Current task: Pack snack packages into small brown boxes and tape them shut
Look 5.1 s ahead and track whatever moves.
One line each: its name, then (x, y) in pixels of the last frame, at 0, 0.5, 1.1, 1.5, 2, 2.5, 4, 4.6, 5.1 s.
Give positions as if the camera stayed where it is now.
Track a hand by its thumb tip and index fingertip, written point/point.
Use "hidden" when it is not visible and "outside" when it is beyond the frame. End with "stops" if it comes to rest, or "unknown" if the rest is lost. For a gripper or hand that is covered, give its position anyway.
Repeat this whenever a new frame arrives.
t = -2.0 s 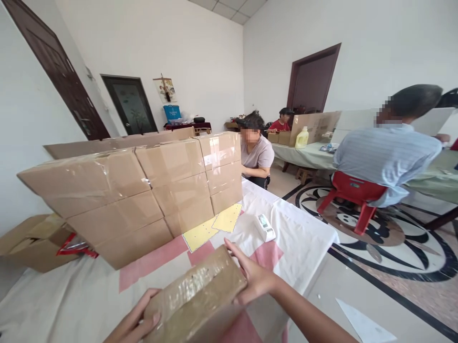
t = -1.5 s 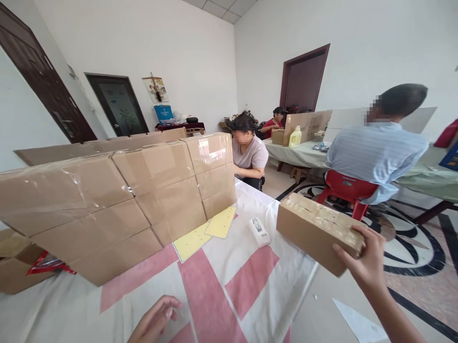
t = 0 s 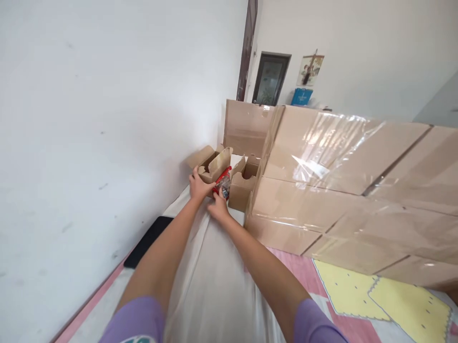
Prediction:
long brown cardboard box: (212, 166) (237, 221) outside outside hidden hidden outside hidden outside
red snack package: (223, 183) outside outside outside hidden outside outside outside outside
right hand: (206, 210)/(209, 193) outside outside unknown

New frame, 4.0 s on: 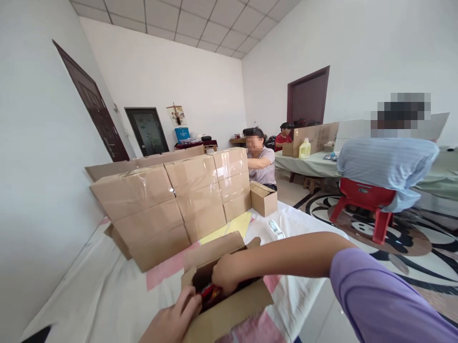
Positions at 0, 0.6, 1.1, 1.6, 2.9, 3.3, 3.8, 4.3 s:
long brown cardboard box: (225, 289) (228, 293) (225, 289) (227, 290) (213, 278) stops
red snack package: (210, 293) (224, 296) (224, 296) hidden hidden hidden hidden hidden
left hand: (180, 332)/(201, 301) (190, 338)/(195, 292) outside/(194, 318) (185, 310)/(177, 284) unknown
right hand: (225, 299)/(227, 290) (269, 242)/(253, 240) (242, 257)/(238, 265) (249, 250)/(243, 238) (276, 232)/(279, 229) (274, 231)/(279, 229) (279, 237)/(282, 238) (277, 241)/(284, 245)

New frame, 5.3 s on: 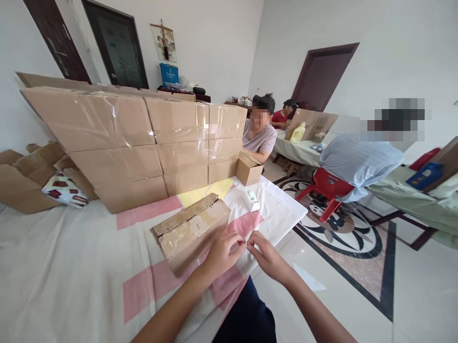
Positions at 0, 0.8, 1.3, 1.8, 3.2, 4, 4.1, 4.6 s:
long brown cardboard box: (193, 232) (189, 225) (192, 224) (195, 223) (196, 228) (195, 230) (197, 231) (309, 212)
piece of clear tape: (246, 243) (197, 264) (163, 234) (166, 235) hidden hidden hidden hidden
left hand: (244, 244)/(245, 249) (196, 259)/(193, 274) (165, 232)/(150, 246) (164, 235)/(154, 243) (162, 233)/(162, 225) (161, 233)/(161, 215) (150, 227)/(143, 208) (141, 255)/(130, 246)
right hand: (249, 245)/(251, 251) (207, 223)/(196, 210) (202, 224)/(192, 213) (201, 226)/(191, 214) (213, 229)/(215, 194) (215, 232)/(213, 198) (216, 235)/(215, 200) (322, 225)/(341, 207)

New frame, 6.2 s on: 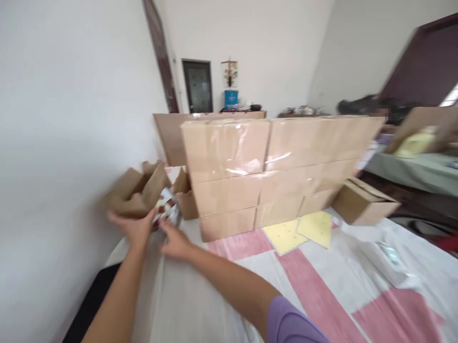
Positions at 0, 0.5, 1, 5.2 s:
brown cardboard box with torn flaps: hidden hidden (341, 268) (361, 327)
white and brown snack package: (165, 209) (228, 252) outside hidden

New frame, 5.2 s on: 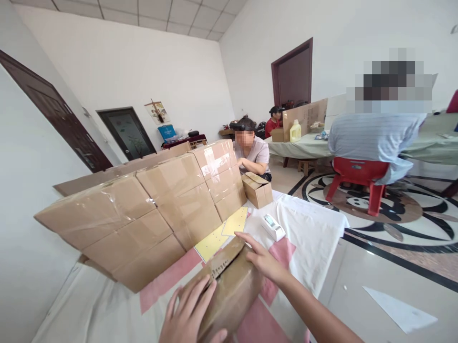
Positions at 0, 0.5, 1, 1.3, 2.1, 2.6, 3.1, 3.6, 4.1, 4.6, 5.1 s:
brown cardboard box with torn flaps: (229, 291) (213, 280) (215, 270) stops
piece of clear tape: hidden hidden hidden hidden hidden hidden hidden (284, 241) (288, 243) (291, 275) (230, 311)
right hand: (250, 262)/(235, 237) (287, 237)/(282, 236) (278, 227)/(278, 229) (274, 230)/(278, 227) (284, 240)/(290, 241) (282, 238)/(287, 242) (281, 238)/(287, 242) (281, 239)/(289, 244) (289, 246)/(296, 252) (292, 276)/(290, 282) (248, 273)/(240, 252)

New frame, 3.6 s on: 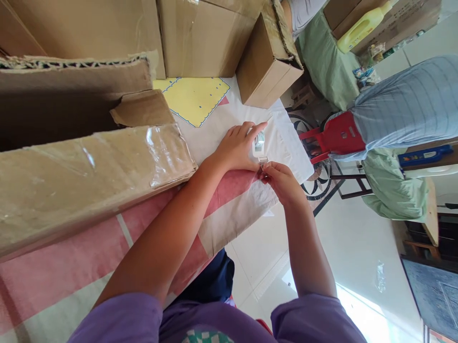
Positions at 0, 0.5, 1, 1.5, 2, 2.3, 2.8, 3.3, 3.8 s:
brown cardboard box with torn flaps: (93, 167) (93, 167) (93, 167) (93, 167) (31, 169) (25, 162) (27, 160) (13, 169) (57, 227)
piece of clear tape: (262, 168) (264, 172) (274, 247) hidden hidden hidden hidden hidden hidden
left hand: (257, 166)/(267, 125) (257, 167)/(268, 122) (276, 251)/(275, 240) unknown
right hand: (261, 164)/(263, 173) (263, 176)/(264, 184) (278, 253)/(270, 258) (200, 245)/(202, 194) (50, 156)/(45, 115) (51, 157)/(31, 103) (57, 160)/(35, 108) (63, 166)/(37, 122) (158, 254)/(165, 132)

